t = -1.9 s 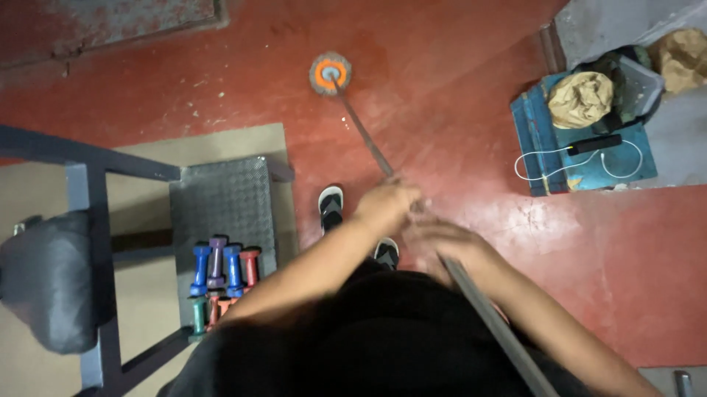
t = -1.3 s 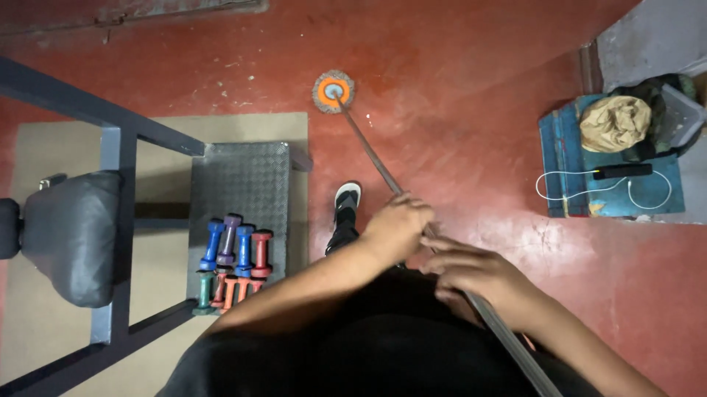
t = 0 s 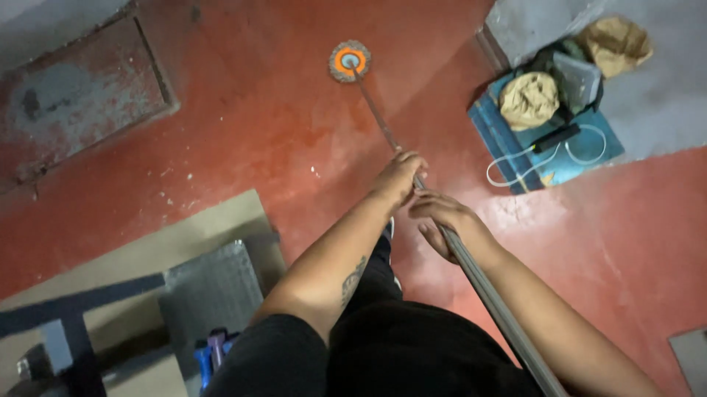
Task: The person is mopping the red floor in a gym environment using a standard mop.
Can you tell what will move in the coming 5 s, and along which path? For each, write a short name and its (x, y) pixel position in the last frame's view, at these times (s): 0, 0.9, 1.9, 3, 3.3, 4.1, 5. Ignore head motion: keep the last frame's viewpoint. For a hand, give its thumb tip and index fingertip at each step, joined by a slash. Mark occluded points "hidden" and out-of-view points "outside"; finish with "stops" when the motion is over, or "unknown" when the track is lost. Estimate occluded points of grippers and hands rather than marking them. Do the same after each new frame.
mop with round orange head and metal handle: (394, 146) (379, 85) (430, 110) (493, 188) (478, 235) (433, 308) (367, 329)
left hand: (417, 181)/(424, 170) (412, 121)/(411, 105) (453, 154)/(452, 131) (512, 221)/(497, 217) (511, 262)/(498, 257) (476, 316)/(467, 307) (411, 315)/(402, 312)
right hand: (423, 225)/(417, 218) (401, 133)/(407, 135) (462, 169)/(465, 171) (553, 293)/(569, 292) (570, 361)/(585, 355) outside outside

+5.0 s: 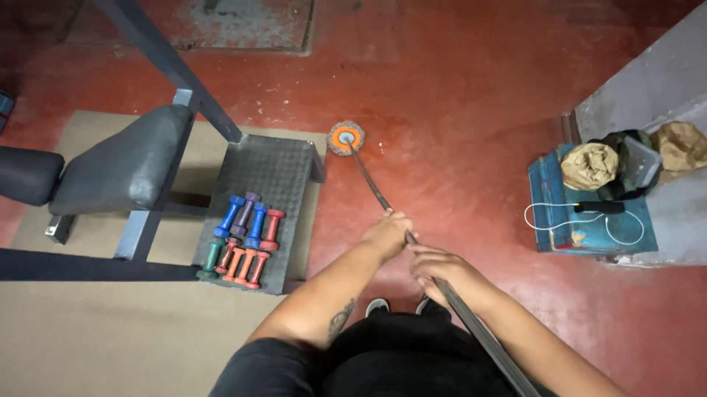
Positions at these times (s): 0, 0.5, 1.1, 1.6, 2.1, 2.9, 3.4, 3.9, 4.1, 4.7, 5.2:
mop with round orange head and metal handle: (384, 205) (391, 235) (427, 247) (472, 274) (511, 309) (476, 311) (475, 348) (453, 361) (454, 372) outside (427, 386)
left hand: (416, 236)/(409, 233) (420, 270)/(416, 263) (455, 286)/(455, 281) (492, 305)/(494, 298) (537, 343)/(522, 328) (482, 327)/(481, 314) (493, 375)/(482, 355) (464, 379)/(461, 359) (475, 390)/(462, 366) outside outside/(453, 384)
right hand: (423, 284)/(424, 281) (435, 329)/(435, 331) (481, 354)/(481, 359) (532, 377)/(526, 380) outside outside outside outside outside outside outside

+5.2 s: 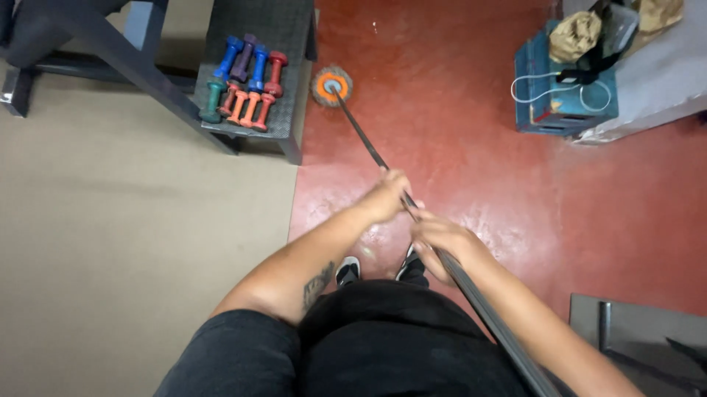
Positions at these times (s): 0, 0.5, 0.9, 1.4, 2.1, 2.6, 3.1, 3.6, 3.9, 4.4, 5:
mop with round orange head and metal handle: (381, 164) (384, 154) (404, 182) (409, 159) (456, 167) (492, 210) (493, 152) (527, 183) (520, 135) (548, 180) (486, 207)
left hand: (417, 204)/(408, 190) (411, 189)/(408, 175) (428, 232)/(435, 213) (426, 201)/(434, 192) (458, 213)/(466, 203) (489, 277)/(498, 255) (482, 203)/(494, 190) (517, 252)/(529, 229) (500, 194)/(518, 179) (535, 238)/(535, 225) (493, 253)/(483, 247)
right hand: (421, 244)/(418, 244) (408, 227)/(407, 230) (422, 253)/(416, 247) (418, 228)/(416, 222) (457, 241)/(458, 234) (500, 297)/(499, 292) (497, 223)/(495, 209) (536, 260)/(541, 261) (527, 200)/(529, 201) (554, 273)/(560, 279) (503, 326)/(515, 330)

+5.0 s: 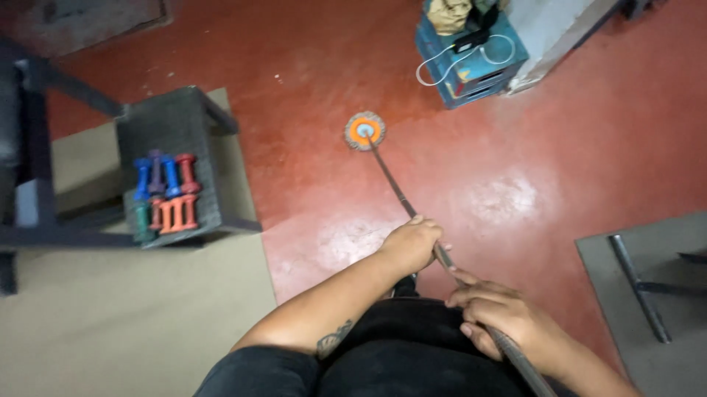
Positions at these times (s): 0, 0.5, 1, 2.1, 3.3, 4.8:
mop with round orange head and metal handle: (410, 211) (350, 235) (339, 251) (391, 296) (456, 303) (528, 351)
left hand: (445, 245)/(435, 243) (391, 252)/(382, 246) (374, 257)/(375, 255) (435, 306)/(423, 299) (482, 320)/(479, 305) (545, 384)/(547, 370)
right hand: (462, 322)/(473, 321) (404, 331)/(411, 331) (406, 345)/(401, 345) outside (508, 372)/(497, 366) outside

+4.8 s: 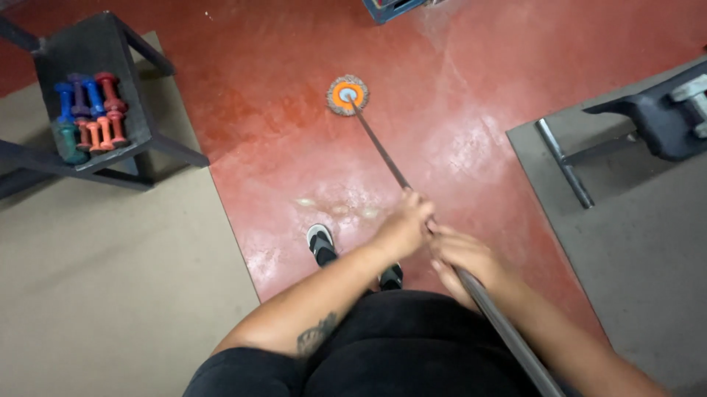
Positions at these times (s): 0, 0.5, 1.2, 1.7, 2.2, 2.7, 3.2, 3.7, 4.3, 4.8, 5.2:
mop with round orange head and metal handle: (403, 184) (404, 155) (442, 164) (453, 152) (456, 187) (411, 174) (364, 166) (326, 182) (307, 229) (281, 234) (286, 245)
left hand: (432, 229)/(432, 215) (429, 196)/(431, 187) (467, 202)/(465, 188) (461, 192)/(469, 177) (490, 237)/(473, 226) (431, 210)/(429, 205) (392, 196)/(388, 193) (359, 204)/(360, 202) (353, 242)/(347, 241) (328, 244)/(331, 240) (338, 259)/(335, 253)
right hand: (439, 256)/(435, 247) (432, 218)/(427, 215) (473, 229)/(467, 223) (474, 205)/(466, 197) (492, 282)/(496, 280) (443, 255)/(437, 249) (402, 238)/(390, 225) (376, 247)/(363, 237) (375, 303)/(360, 298) (343, 302)/(338, 304) (341, 313)/(327, 315)

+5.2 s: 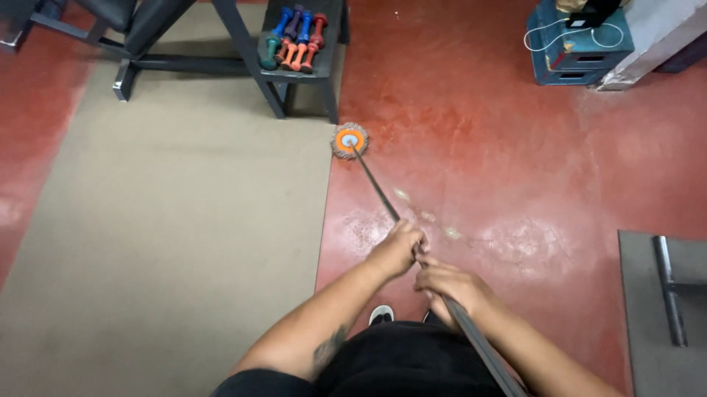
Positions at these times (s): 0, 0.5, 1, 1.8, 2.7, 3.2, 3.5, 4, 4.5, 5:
mop with round orange head and metal handle: (394, 216) (400, 245) (403, 253) (453, 284) (462, 272) (492, 302) (488, 291) (490, 277) (523, 330) (502, 312)
left hand: (423, 253)/(423, 246) (432, 293)/(434, 280) (432, 285)/(427, 288) (482, 329)/(481, 316) (479, 300)/(485, 296) (521, 353)/(515, 326) (499, 328)/(502, 305) (497, 327)/(499, 289) (517, 362)/(521, 335) (498, 360)/(508, 332)
right hand: (433, 291)/(422, 287) (446, 347)/(439, 341) (453, 355)/(450, 356) outside (507, 383)/(502, 385) outside (518, 377)/(509, 375) (510, 344)/(504, 335) outside (519, 396)/(509, 387)

